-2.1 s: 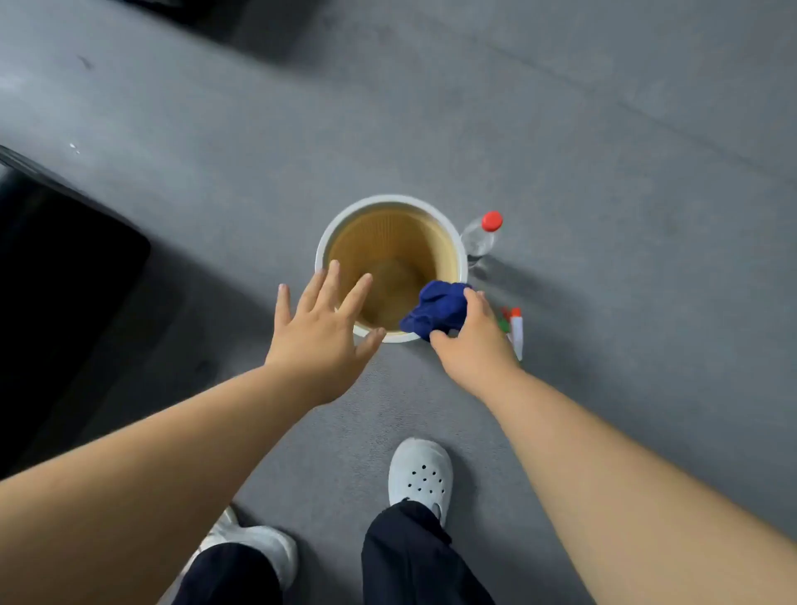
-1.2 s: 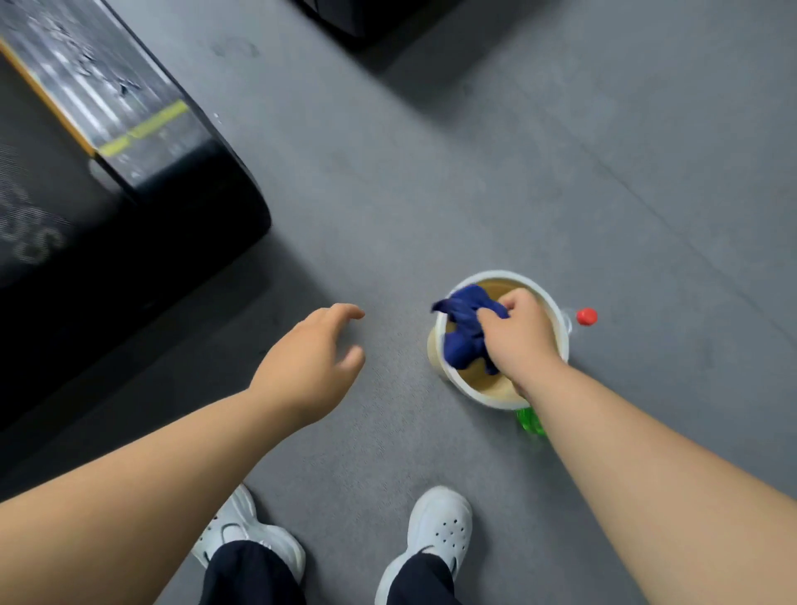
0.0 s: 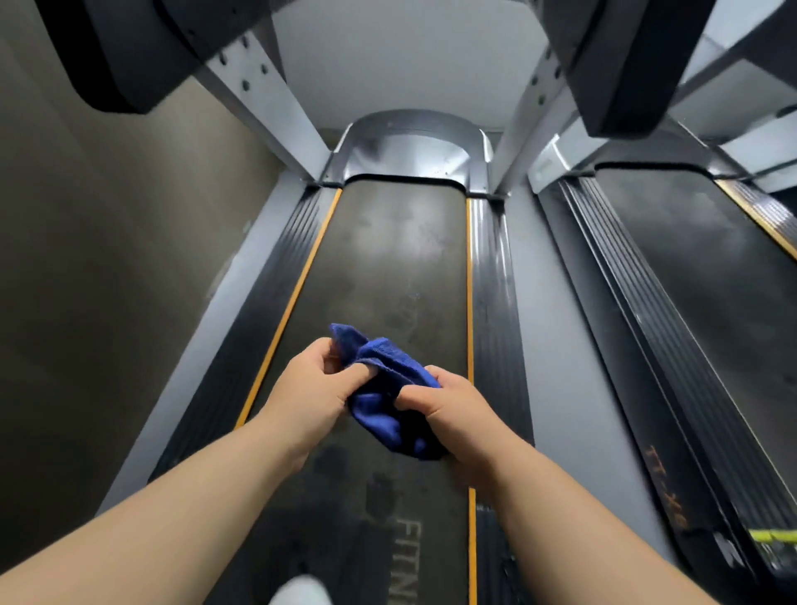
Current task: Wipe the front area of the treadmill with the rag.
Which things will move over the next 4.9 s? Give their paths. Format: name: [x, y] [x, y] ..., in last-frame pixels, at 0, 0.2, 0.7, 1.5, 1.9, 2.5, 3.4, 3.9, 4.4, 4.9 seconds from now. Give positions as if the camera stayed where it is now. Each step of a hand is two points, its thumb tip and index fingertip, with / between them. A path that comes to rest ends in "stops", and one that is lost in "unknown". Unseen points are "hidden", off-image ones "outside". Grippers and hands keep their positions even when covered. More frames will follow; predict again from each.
blue cloth rag: [391, 394] [370, 303] [354, 120] [370, 124] [369, 166] [359, 182] [348, 187] [346, 189] [346, 193] [355, 186]
left hand: [372, 365]/[371, 351] [347, 281]/[355, 266] [329, 108]/[330, 107] [335, 123]/[335, 123] [340, 175]/[340, 173] [339, 200]/[336, 183] stops
right hand: [395, 405]/[400, 391] [363, 283]/[354, 295] [352, 116]/[345, 111] [369, 122]/[368, 119] [369, 164]/[365, 166] [356, 187]/[357, 183] [349, 190]/[344, 189] [349, 194]/[340, 191] [353, 196]/[351, 198] [363, 189]/[358, 191]

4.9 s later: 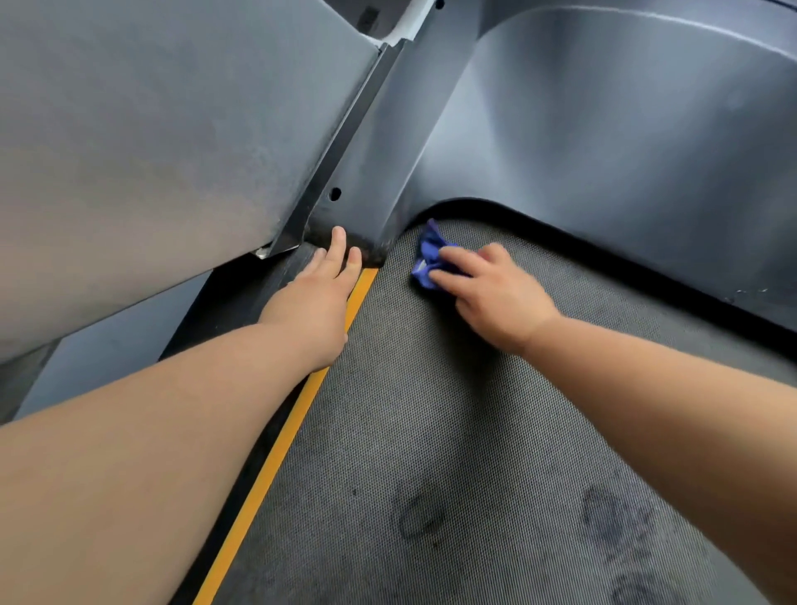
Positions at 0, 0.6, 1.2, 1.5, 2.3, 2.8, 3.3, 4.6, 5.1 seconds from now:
blue cloth rag: [433, 258] [458, 228] [396, 282] [442, 226] [387, 295] [440, 278] [539, 271] [516, 292] [599, 320]
left hand: [346, 329]/[358, 239] [350, 330]/[360, 240] [350, 330]/[357, 239] [348, 330]/[359, 241] [347, 328]/[358, 240] [345, 328]/[354, 243] [439, 364]/[427, 265] [556, 337]/[542, 279] [592, 354]/[601, 333]
right hand: [460, 292]/[437, 275] [483, 242]/[463, 223] [407, 342]/[391, 297] [462, 249]/[442, 220] [422, 318]/[398, 306] [467, 322]/[444, 305] [543, 317]/[532, 281] [625, 368]/[648, 327] [660, 392]/[665, 336]

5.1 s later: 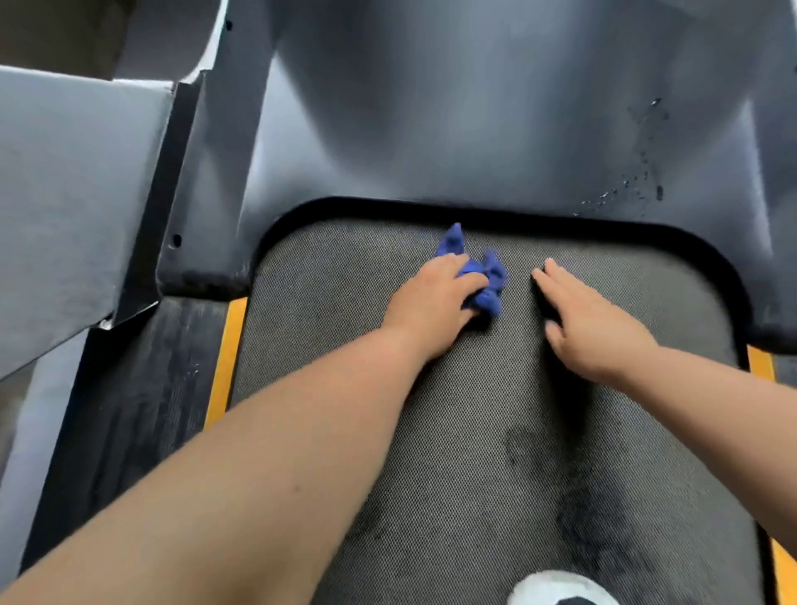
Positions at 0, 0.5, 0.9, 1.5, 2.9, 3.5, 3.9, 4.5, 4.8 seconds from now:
blue cloth rag: [471, 272] [449, 325] [379, 271] [446, 337] [346, 271] [424, 301] [552, 265] [442, 241] [482, 242]
left hand: [473, 306]/[478, 283] [438, 366]/[446, 351] [389, 313]/[392, 299] [450, 378]/[449, 362] [337, 286]/[350, 262] [363, 352]/[345, 271] [358, 355]/[346, 269] [356, 359]/[327, 252] [357, 358]/[323, 253]
right hand: [543, 319]/[535, 265] [550, 323]/[550, 267] [543, 329]/[548, 269] [548, 344]/[542, 285] [555, 359]/[524, 297] [424, 333]/[413, 286] [512, 308]/[536, 269] [441, 264]/[436, 234] [488, 254]/[487, 230]

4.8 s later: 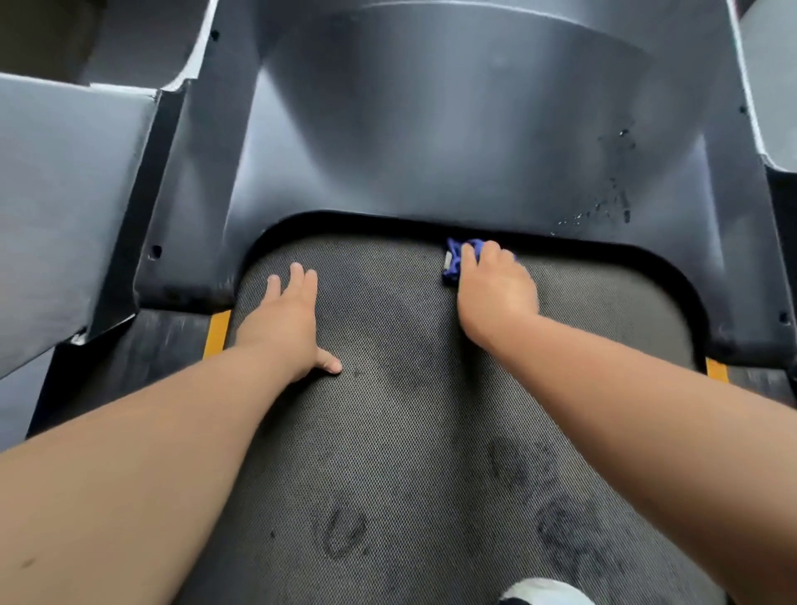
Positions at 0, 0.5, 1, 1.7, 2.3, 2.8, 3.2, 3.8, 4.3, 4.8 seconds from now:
blue cloth rag: [466, 258] [520, 266] [632, 293] [532, 275] [554, 281] [568, 312] [615, 313] [685, 371] [683, 341] [667, 349]
left hand: [342, 372]/[309, 266] [355, 363]/[312, 270] [447, 369]/[452, 263] [444, 364]/[456, 269] [443, 363]/[457, 270] [445, 363]/[458, 268] [443, 363]/[457, 268] [486, 400]/[501, 307] [465, 400]/[496, 311] [460, 402]/[495, 313]
right hand: [472, 270]/[471, 246] [529, 282]/[529, 256] [625, 325]/[617, 281] [553, 290]/[535, 256] [571, 299]/[557, 270] [584, 332]/[560, 306] [614, 335]/[609, 310] [659, 384]/[671, 375] [683, 365]/[673, 349] [675, 374]/[671, 348]

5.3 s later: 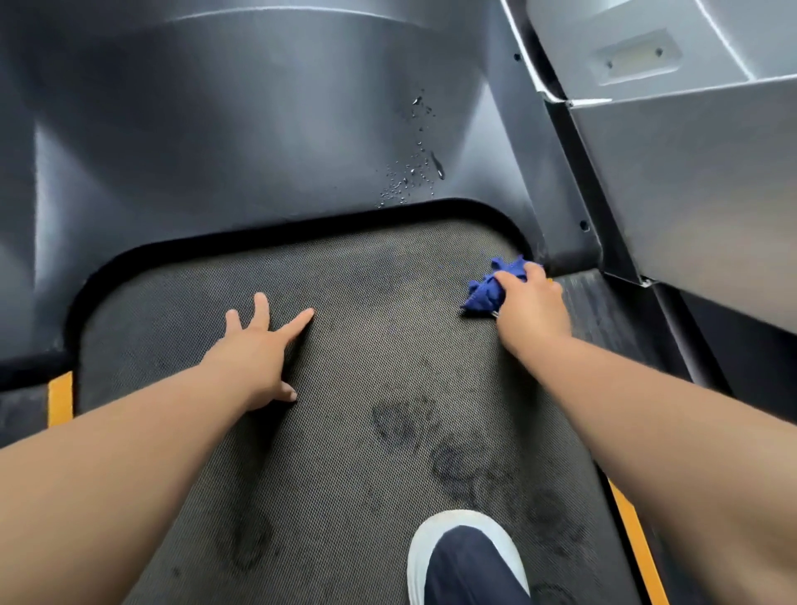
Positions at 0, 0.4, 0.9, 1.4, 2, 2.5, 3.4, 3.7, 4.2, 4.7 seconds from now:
blue cloth rag: [496, 287] [461, 288] [397, 312] [382, 304] [403, 305] [361, 362] [252, 319] [244, 327] [180, 322] [178, 333]
left hand: [300, 398]/[311, 304] [292, 395]/[269, 302] [269, 406]/[251, 306] [267, 407]/[246, 308] [272, 401]/[244, 323] [377, 420]/[392, 378] [278, 356]/[277, 314] [245, 355]/[261, 322] [194, 344]/[200, 310] [189, 370]/[194, 320]
right hand: [509, 303]/[502, 277] [473, 300]/[466, 275] [411, 319]/[400, 297] [397, 314]/[386, 287] [424, 313]/[404, 279] [435, 368]/[411, 320] [382, 417]/[368, 331] [384, 413]/[368, 324] [390, 417]/[371, 331] [374, 416]/[338, 334]

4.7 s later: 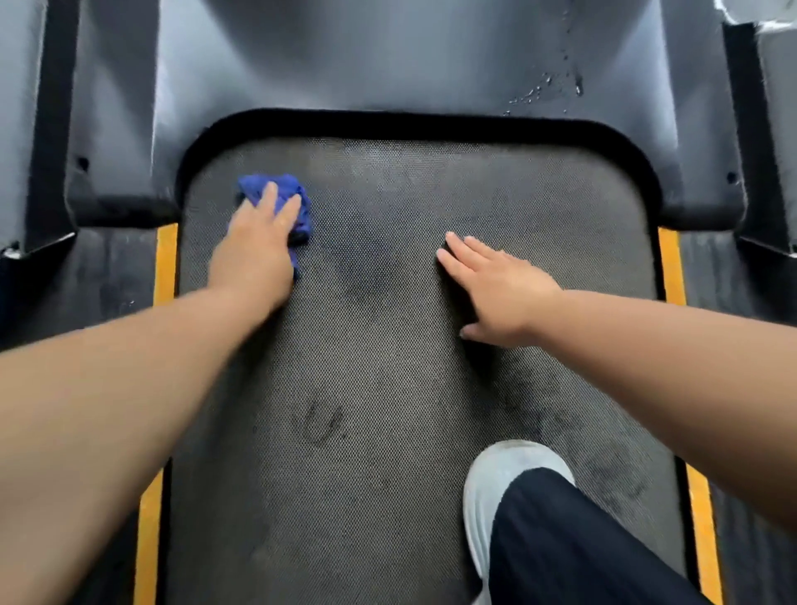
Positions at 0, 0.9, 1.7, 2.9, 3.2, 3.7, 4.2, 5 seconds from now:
blue cloth rag: [276, 211] [266, 240] [221, 299] [233, 286] [333, 187] [441, 168] [497, 197] [488, 263]
left hand: [281, 251]/[292, 201] [264, 271]/[275, 256] [199, 335]/[215, 292] [136, 328]/[116, 267] [224, 299]/[232, 250] [322, 291]/[320, 234] [371, 314]/[359, 231] [396, 339]/[401, 242]
right hand: [457, 334]/[436, 244] [357, 266]/[332, 220] [279, 289]/[262, 245] [270, 303]/[259, 295] [360, 209]/[342, 193] [457, 186]/[437, 167] [503, 225]/[508, 211] [508, 279]/[499, 268]

